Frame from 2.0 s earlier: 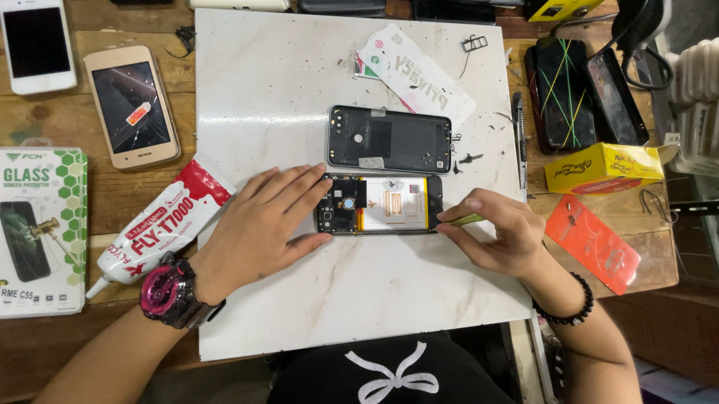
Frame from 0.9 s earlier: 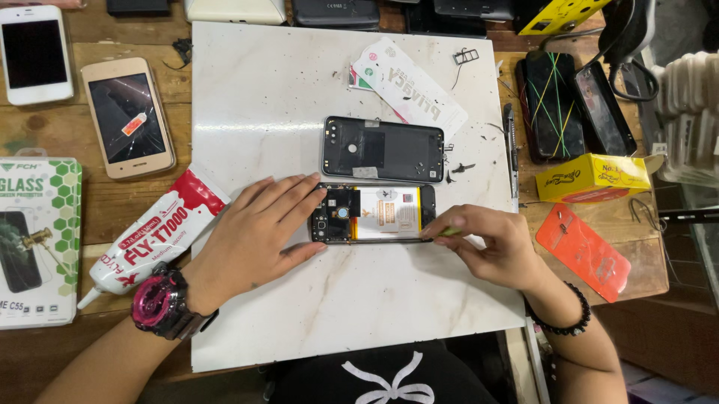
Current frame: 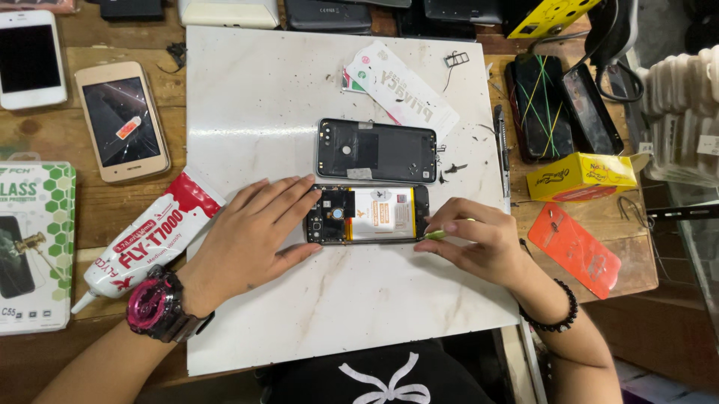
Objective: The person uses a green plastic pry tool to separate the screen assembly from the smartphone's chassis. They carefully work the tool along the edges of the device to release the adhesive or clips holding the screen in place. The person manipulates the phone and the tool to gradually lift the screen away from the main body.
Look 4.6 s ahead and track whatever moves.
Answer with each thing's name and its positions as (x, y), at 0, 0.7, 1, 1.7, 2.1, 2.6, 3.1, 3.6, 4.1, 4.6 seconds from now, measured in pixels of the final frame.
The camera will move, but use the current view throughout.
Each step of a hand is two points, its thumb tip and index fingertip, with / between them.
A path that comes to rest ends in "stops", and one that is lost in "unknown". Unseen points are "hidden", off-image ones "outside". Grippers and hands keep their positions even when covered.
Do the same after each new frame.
green precision screwdriver: (437, 235) (443, 229) (438, 234) (441, 231) (436, 236) (436, 232) (434, 233) (431, 235) (431, 238) (490, 210)
right hand: (419, 251)/(443, 221) (422, 243)/(451, 213) (436, 244)/(443, 222) (438, 244)/(449, 218) (436, 245)/(443, 229) (432, 242)/(443, 224) (432, 243)/(440, 222) (431, 245)/(438, 226) (435, 242)/(430, 229) (459, 205)/(463, 199)

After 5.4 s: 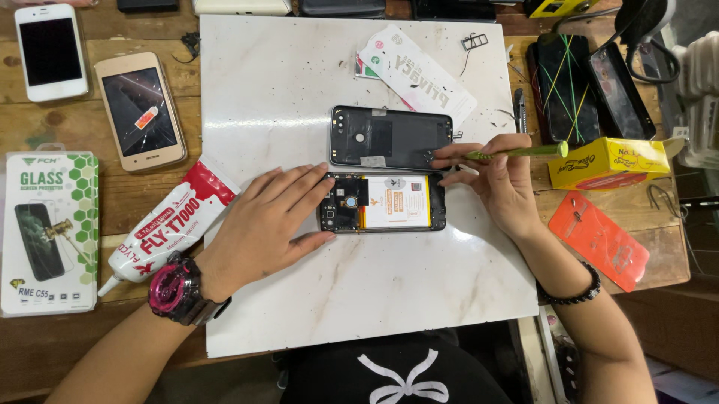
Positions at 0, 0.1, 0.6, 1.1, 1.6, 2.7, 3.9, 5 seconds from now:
green precision screwdriver: (511, 153) (507, 152) (521, 166) (484, 160) (436, 215) (436, 222) (456, 107) (354, 153)
small black plastic speaker cover: (438, 202) (438, 202) (438, 202) (438, 202) (432, 200) hidden (437, 161) (446, 145)
left hand: (330, 237)/(327, 181) (330, 237)/(327, 181) (330, 238)/(325, 182) (329, 237)/(326, 181) (326, 238)/(323, 183) (326, 238)/(324, 182) (331, 238)/(320, 164) (333, 239)/(323, 177)
right hand: (498, 156)/(486, 151) (498, 154)/(483, 149) (514, 171)/(489, 164) (475, 172)/(466, 174) (445, 231)/(427, 215) (450, 222)/(430, 214) (449, 101)/(431, 116) (354, 158)/(344, 125)

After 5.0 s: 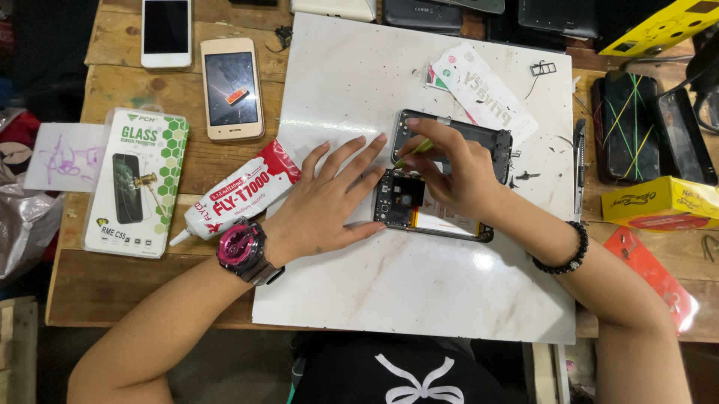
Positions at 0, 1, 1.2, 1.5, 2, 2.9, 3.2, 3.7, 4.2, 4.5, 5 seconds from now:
green precision screwdriver: (416, 150) (404, 147) (401, 149) (400, 153) (395, 157) (393, 158) (412, 141) (431, 138) (547, 71) (563, 65) (426, 148)
left hand: (381, 230)/(379, 172) (382, 186)/(377, 120) (389, 171)/(389, 94) (412, 178)/(418, 86) (407, 180)/(415, 103) (407, 171)/(412, 128) (389, 170)/(399, 140) (399, 176)/(400, 155) (444, 159)/(439, 157) (458, 149)/(460, 141) (366, 175)/(368, 153)
right hand: (412, 157)/(414, 122) (409, 162)/(390, 131) (385, 171)/(384, 132) (391, 166)/(384, 140) (392, 166)/(381, 139) (413, 171)/(384, 145) (403, 166)/(392, 142) (428, 150)/(421, 109) (527, 85)/(574, 25) (536, 82)/(604, 14) (412, 160)/(417, 119)

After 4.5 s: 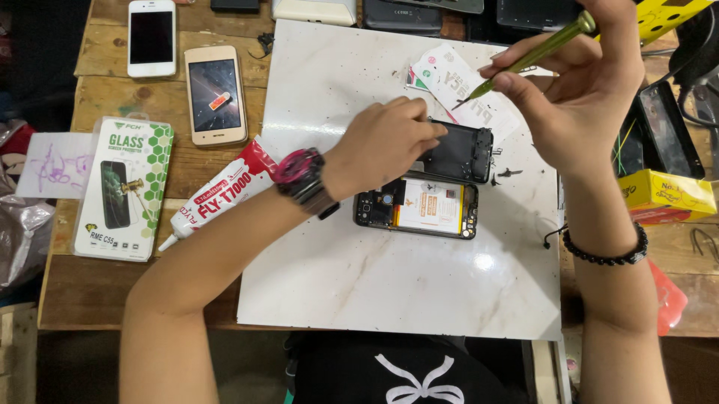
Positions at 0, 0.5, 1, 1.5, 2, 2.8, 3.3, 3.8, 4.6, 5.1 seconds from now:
green precision screwdriver: (525, 61) (401, 146) (392, 155) (383, 161) (376, 173) (378, 165) (370, 181) (370, 169) (378, 164) (395, 145)
left hand: (436, 147)/(439, 139) (345, 174)/(347, 153) (342, 178)/(345, 157) (369, 187)/(375, 116) (366, 185)/(365, 103) (367, 184)/(382, 118) (363, 193)/(373, 106) (364, 187)/(364, 91) (358, 189)/(370, 155) (371, 187)/(368, 177)
right hand: (501, 78)/(557, 10) (390, 158)/(390, 117) (379, 169)/(378, 131) (375, 175)/(375, 147) (376, 184)/(366, 161) (379, 176)/(360, 146) (381, 189)/(349, 174) (373, 178)/(353, 148) (373, 176)/(361, 153) (391, 159)/(384, 122)

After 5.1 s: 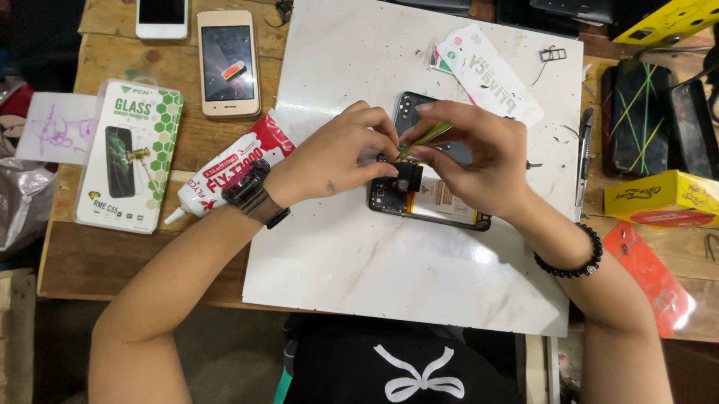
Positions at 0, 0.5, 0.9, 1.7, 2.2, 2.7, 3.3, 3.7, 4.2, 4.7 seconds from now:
green precision screwdriver: (427, 136) (499, 88) (486, 96) (454, 128) (441, 135) stops
left hand: (394, 178)/(390, 167) (441, 140)/(436, 135) (384, 177)/(382, 166) (376, 173)/(374, 173) (377, 167)/(375, 160) (368, 163)/(378, 148) (382, 166)/(382, 158) (383, 175)/(384, 166) (386, 170)/(382, 165) (376, 167)/(380, 163)
right hand: (419, 150)/(418, 110) (483, 100)/(514, 49) (472, 103)/(498, 53) (445, 136)/(444, 91) (438, 146)/(429, 105) (440, 149)/(431, 111) (445, 149)/(433, 109) stops

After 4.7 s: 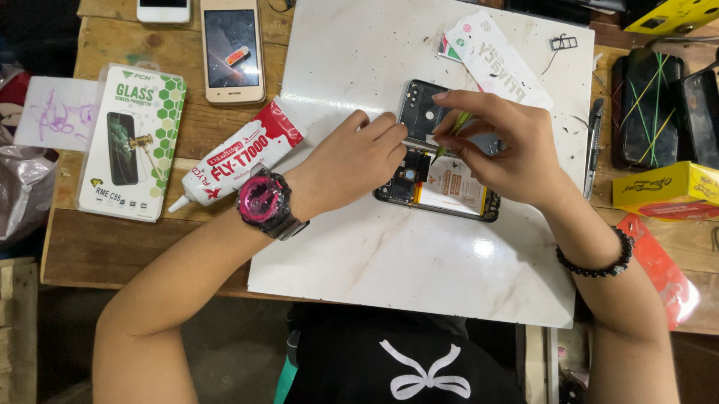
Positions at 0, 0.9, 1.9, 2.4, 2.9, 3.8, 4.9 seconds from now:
green precision screwdriver: (452, 131) (453, 131) (447, 137) (434, 144) (441, 142) (646, 52) (451, 136)
left hand: (381, 160)/(384, 156) (389, 168)/(383, 163) (393, 192)/(393, 148) (395, 190)/(394, 148) (397, 180)/(395, 155) (451, 130)/(446, 133) (402, 181)/(406, 138)
right hand: (452, 139)/(442, 100) (453, 139)/(443, 98) (437, 142)/(450, 96) (428, 150)/(430, 108) (437, 146)/(442, 102) (630, 54)/outside (441, 140)/(455, 107)

